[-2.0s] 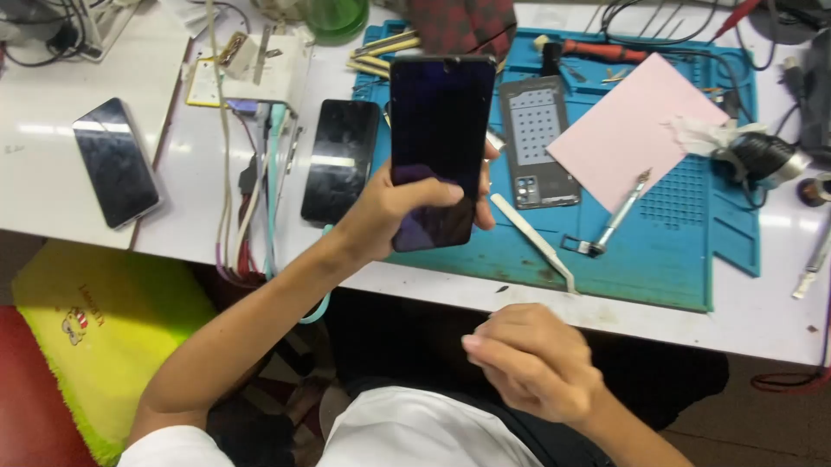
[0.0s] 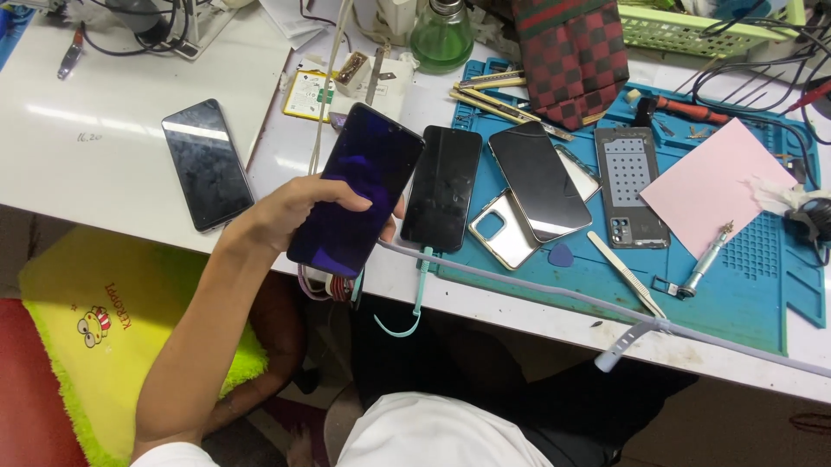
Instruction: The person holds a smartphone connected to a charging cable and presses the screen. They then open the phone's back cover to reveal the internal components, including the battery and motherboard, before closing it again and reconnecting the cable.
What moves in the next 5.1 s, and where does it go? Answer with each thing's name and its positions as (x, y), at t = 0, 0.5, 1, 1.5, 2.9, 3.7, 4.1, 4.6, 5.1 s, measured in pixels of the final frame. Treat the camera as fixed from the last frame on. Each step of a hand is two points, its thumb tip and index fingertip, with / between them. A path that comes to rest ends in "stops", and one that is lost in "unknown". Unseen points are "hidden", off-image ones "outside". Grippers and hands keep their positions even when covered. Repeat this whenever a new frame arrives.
smartphone with purple-tinted screen: (357, 188) (431, 180) (511, 71) (497, 83) (511, 80) (527, 100) (528, 105) (537, 109) (539, 118)
pale lavender charging cable: hidden hidden (627, 246) (726, 235) (759, 235) (707, 332) stops
left hand: (379, 219)/(405, 205) (452, 195)/(472, 186) (523, 51)/(564, 44) (502, 44)/(525, 36) (553, 57)/(592, 63) (504, 44)/(576, 103) (492, 48)/(584, 102) (481, 46)/(593, 96) (489, 53)/(595, 106)

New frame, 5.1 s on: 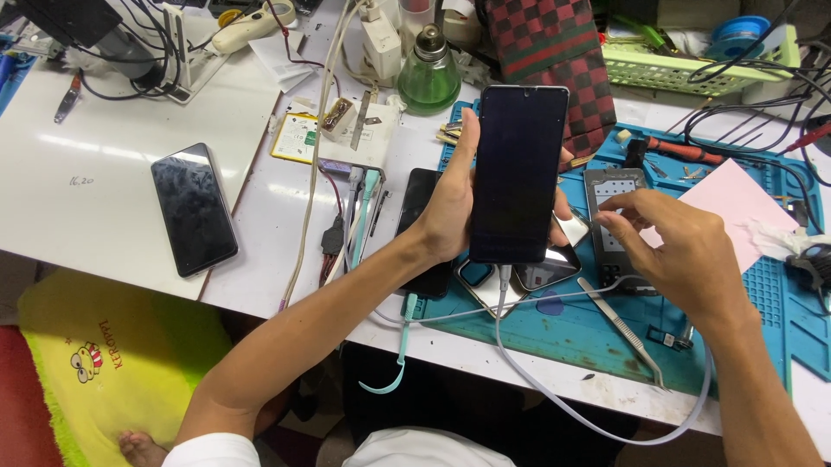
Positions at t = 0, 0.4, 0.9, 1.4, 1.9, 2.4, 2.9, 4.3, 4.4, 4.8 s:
smartphone with purple-tinted screen: (518, 175) (517, 175) (507, 180) (508, 184) (511, 193) (507, 196) (510, 196) (520, 203) stops
left hand: (465, 113)/(576, 164) (469, 112)/(573, 166) (464, 113)/(560, 145) (472, 123)/(562, 143) (471, 109)/(571, 161) (474, 115)/(563, 165) (475, 114)/(567, 164) (483, 120)/(580, 167) stops
right hand: (603, 221)/(609, 212) (600, 222)/(607, 214) (599, 222)/(605, 215) (598, 223)/(606, 214) (600, 221)/(605, 215) (584, 232)/(588, 226) stops

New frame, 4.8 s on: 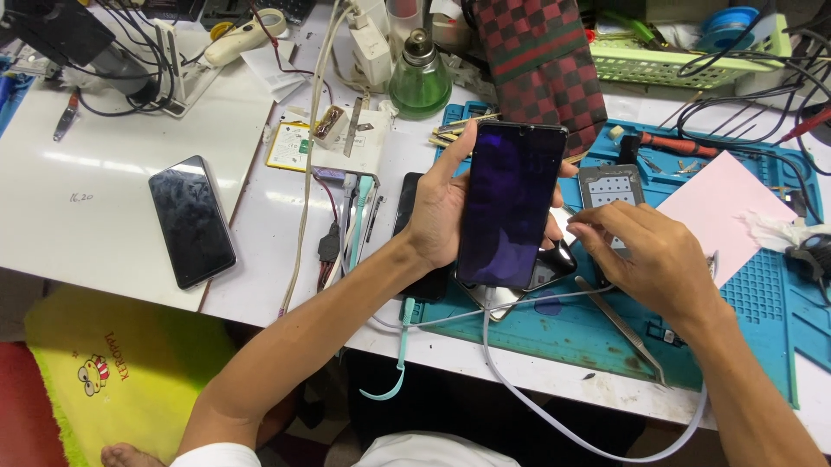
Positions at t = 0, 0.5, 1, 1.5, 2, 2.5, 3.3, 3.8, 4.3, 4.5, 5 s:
left hand: (470, 124)/(570, 169) (469, 126)/(569, 165) (468, 124)/(570, 169) (466, 125)/(568, 164) (466, 125)/(569, 165) (467, 125)/(568, 163) (474, 129)/(573, 167) (493, 163)/(571, 181) (482, 131)/(575, 171) (474, 125)/(573, 170) (470, 124)/(574, 170)

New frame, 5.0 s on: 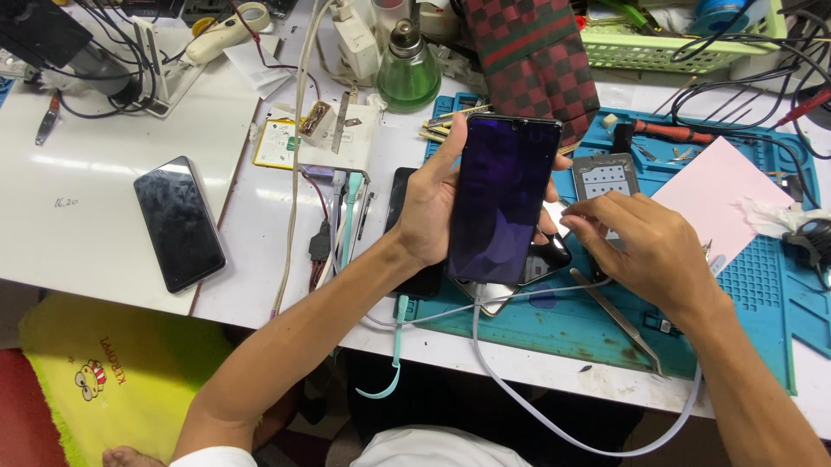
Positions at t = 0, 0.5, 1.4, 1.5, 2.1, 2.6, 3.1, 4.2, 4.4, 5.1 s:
smartphone with purple-tinted screen: (503, 200) (504, 200) (501, 199) (500, 199) (499, 198) (493, 196) (493, 195) (484, 191) (485, 190) (490, 200)
left hand: (456, 116)/(565, 161) (457, 115)/(565, 162) (453, 112)/(565, 161) (452, 111)/(563, 161) (451, 111)/(560, 159) (446, 108)/(554, 153) (445, 107)/(552, 156) (437, 104)/(539, 150) (435, 103)/(541, 148) (436, 106)/(555, 162)

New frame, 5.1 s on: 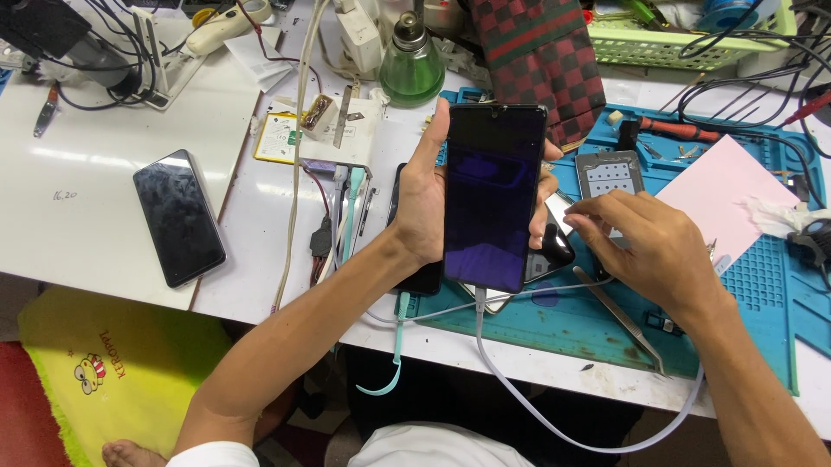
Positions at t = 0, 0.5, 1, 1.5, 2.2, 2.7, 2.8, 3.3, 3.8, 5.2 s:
smartphone with purple-tinted screen: (493, 197) (495, 191) (493, 188) (487, 182) (478, 175) (486, 181) (486, 179) (484, 179) (478, 177) (478, 175)
left hand: (440, 101)/(560, 159) (439, 99)/(559, 148) (437, 99)/(557, 146) (425, 96)/(546, 132) (411, 94)/(531, 123) (421, 101)/(548, 132) (422, 100)/(548, 131) (423, 97)/(545, 130) (411, 98)/(534, 127) (406, 96)/(538, 121)
right hand: (571, 222)/(577, 220) (571, 222)/(577, 219) (571, 222)/(578, 219) (570, 223)/(575, 220) (555, 238)/(561, 235) (553, 237)/(558, 234) (553, 237)/(559, 233) (554, 238)/(560, 234) (553, 237)/(559, 234) (548, 242)/(556, 237)

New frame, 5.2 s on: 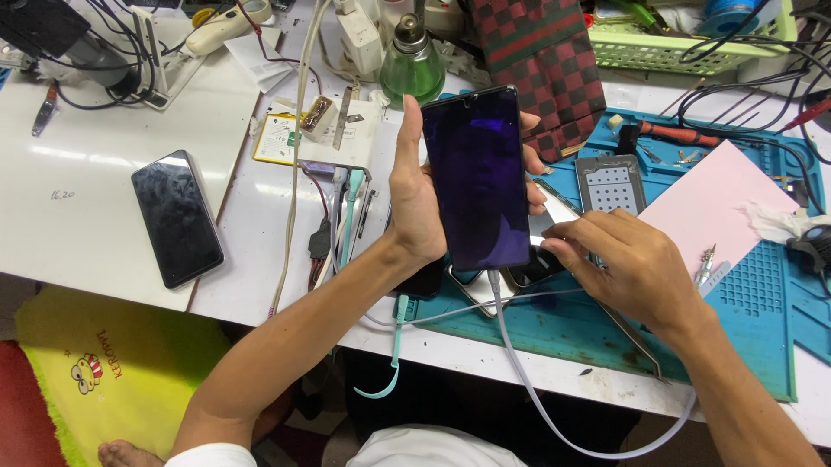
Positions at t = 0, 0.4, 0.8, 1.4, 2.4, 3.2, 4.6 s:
smartphone with purple-tinted screen: (478, 179) (477, 177) (475, 176) (475, 176) (461, 166) (476, 164) outside
pale lavender charging cable: (683, 418) (683, 418) (683, 418) (683, 418) (679, 417) (684, 428) (829, 433)
left hand: (406, 98)/(538, 125) (399, 98)/(533, 123) (399, 98)/(526, 121) (402, 96)/(528, 125) (410, 106)/(481, 105) (482, 123)/(518, 141) outside
right hand: (548, 246)/(556, 241) (543, 250)/(551, 246) (541, 252)/(549, 248) (542, 252)/(550, 246) (513, 267)/(530, 239) (525, 241)/(551, 249) outside

